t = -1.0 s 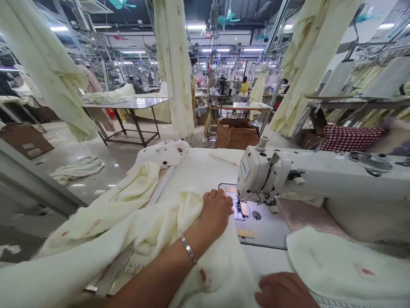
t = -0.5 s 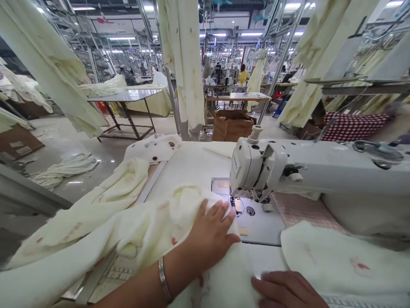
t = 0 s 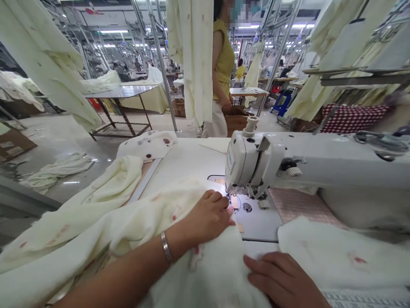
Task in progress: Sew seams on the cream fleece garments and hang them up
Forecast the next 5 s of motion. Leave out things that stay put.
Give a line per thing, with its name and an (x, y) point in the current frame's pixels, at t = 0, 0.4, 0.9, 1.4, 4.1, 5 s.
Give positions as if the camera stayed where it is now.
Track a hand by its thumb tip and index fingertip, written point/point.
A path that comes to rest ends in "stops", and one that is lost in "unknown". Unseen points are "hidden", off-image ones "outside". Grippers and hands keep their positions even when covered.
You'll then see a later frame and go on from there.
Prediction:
cream fleece garment with pink prints: (163, 224) (172, 230) (162, 231) (152, 216) (134, 240) (151, 230)
left hand: (234, 220)/(231, 210) outside/(250, 258) (251, 307)/(247, 258) (227, 243)/(231, 219) (218, 206)/(218, 200) (236, 241)/(229, 213)
right hand: (264, 283)/(251, 280) (273, 294)/(260, 293) outside/(259, 301) (249, 249)/(240, 247) unknown

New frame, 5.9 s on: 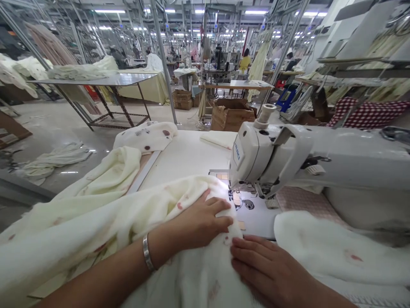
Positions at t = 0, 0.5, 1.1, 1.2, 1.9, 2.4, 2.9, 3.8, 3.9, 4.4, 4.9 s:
cream fleece garment with pink prints: (157, 214) (154, 194) (144, 182) (147, 189) (149, 197) (149, 196) (148, 198) (151, 194) (151, 191) (152, 192) (152, 194)
left hand: (225, 224)/(231, 223) (222, 197)/(222, 200) (222, 177)/(223, 173) (224, 188)/(225, 187) (225, 234)/(223, 233) (222, 231)/(226, 232) (229, 230)/(228, 226) (227, 206)/(227, 198) (227, 204)/(227, 193) (229, 211)/(227, 212) (232, 209)/(228, 212)
right hand: (248, 269)/(231, 264) (239, 227)/(236, 217) (253, 206)/(247, 203) (246, 218)/(237, 214) (248, 243)/(237, 243) (245, 236)/(237, 237) (248, 246)/(241, 241) (239, 216)/(233, 214) (238, 211)/(232, 211) (241, 213)/(236, 215) (246, 208)/(245, 208)

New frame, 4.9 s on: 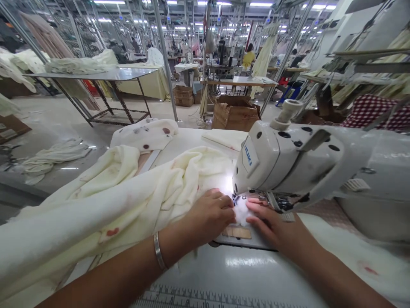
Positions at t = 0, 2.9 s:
cream fleece garment with pink prints: (151, 198) (122, 264)
left hand: (237, 217)/(232, 218) (69, 235)/(85, 227)
right hand: (253, 215)/(252, 215) (337, 306)/(311, 274)

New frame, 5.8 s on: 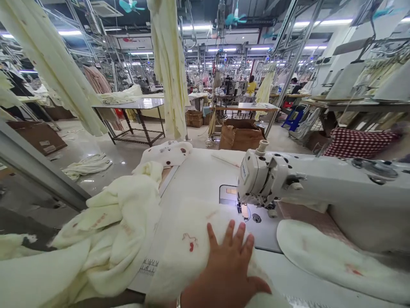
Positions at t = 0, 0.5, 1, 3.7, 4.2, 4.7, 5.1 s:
cream fleece garment with pink prints: (173, 252) (171, 254) (180, 246) (184, 228) (185, 223) (188, 236) (188, 237)
small rounded cream fleece piece: (336, 261) (333, 258) (262, 283) (238, 270) (236, 269) (248, 304) (251, 303)
left hand: (264, 270)/(251, 230) (260, 262)/(259, 244) (233, 280)/(234, 268) (243, 229)/(243, 219) (244, 237)/(243, 215) (256, 272)/(252, 247) (251, 264)/(249, 240)

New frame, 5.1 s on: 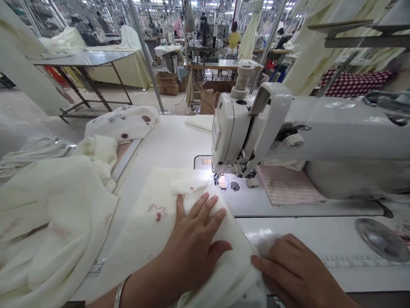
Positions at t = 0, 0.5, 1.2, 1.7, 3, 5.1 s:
cream fleece garment with pink prints: (147, 227) (143, 216) (154, 215) (165, 247) outside (185, 250)
small rounded cream fleece piece: (227, 269) (204, 248) (188, 185) (203, 222) hidden hidden
left hand: (227, 239)/(226, 212) (218, 226)/(219, 199) (202, 168)/(205, 152) (200, 175)/(197, 173) unknown
right hand: (270, 263)/(256, 262) (255, 251)/(236, 248) (223, 197)/(215, 192) unknown

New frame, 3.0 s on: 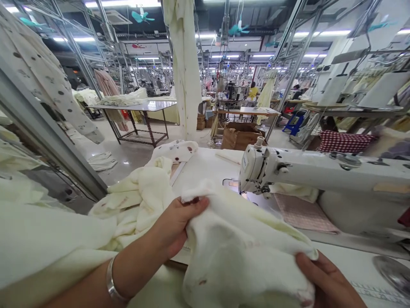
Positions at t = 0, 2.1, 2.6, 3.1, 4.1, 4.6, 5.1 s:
cream fleece garment with pink prints: (234, 252) (217, 243) (198, 219) (200, 207) (200, 191) (195, 199) (187, 223)
left hand: (210, 201)/(211, 195) (238, 207)/(236, 206) (249, 219)/(244, 203) (253, 221)/(244, 215) (242, 215)/(238, 207) (246, 227)/(239, 208) (240, 211)/(239, 213)

